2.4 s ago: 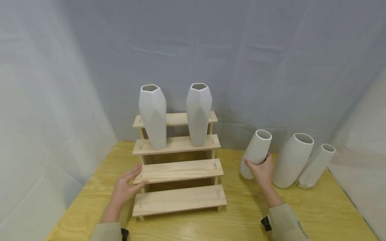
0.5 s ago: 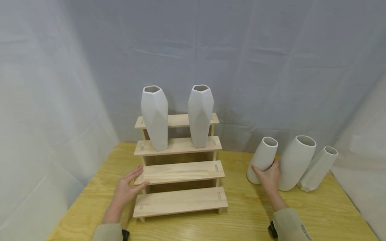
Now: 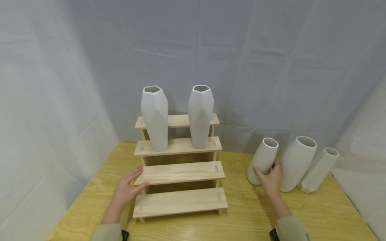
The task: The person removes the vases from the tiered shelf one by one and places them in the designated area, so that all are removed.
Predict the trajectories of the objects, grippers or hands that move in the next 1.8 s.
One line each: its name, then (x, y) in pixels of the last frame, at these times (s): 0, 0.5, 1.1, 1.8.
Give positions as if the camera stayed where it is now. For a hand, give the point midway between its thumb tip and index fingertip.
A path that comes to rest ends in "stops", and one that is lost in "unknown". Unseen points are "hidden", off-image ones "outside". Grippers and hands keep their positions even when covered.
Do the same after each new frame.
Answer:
right hand: (256, 161) (254, 166) (235, 153) (212, 131)

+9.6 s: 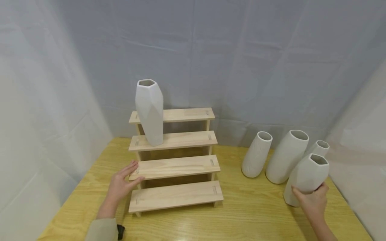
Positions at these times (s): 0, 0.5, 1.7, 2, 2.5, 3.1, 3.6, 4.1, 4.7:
right hand: (298, 181) (299, 181) (300, 183) (303, 178) (316, 176) (294, 167) (254, 155) (219, 144) (189, 134)

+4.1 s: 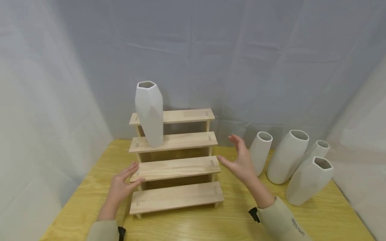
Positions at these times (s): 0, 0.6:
right hand: (219, 145) (189, 135)

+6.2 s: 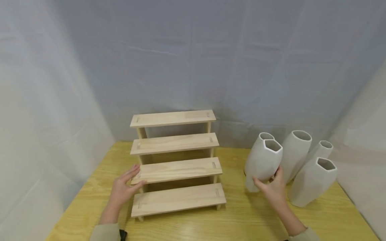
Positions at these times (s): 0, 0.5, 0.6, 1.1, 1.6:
white faceted vase: (263, 166) (270, 171) (272, 172) (275, 174) (277, 175)
right hand: (256, 168) (263, 174) (265, 175) (268, 176) (270, 177)

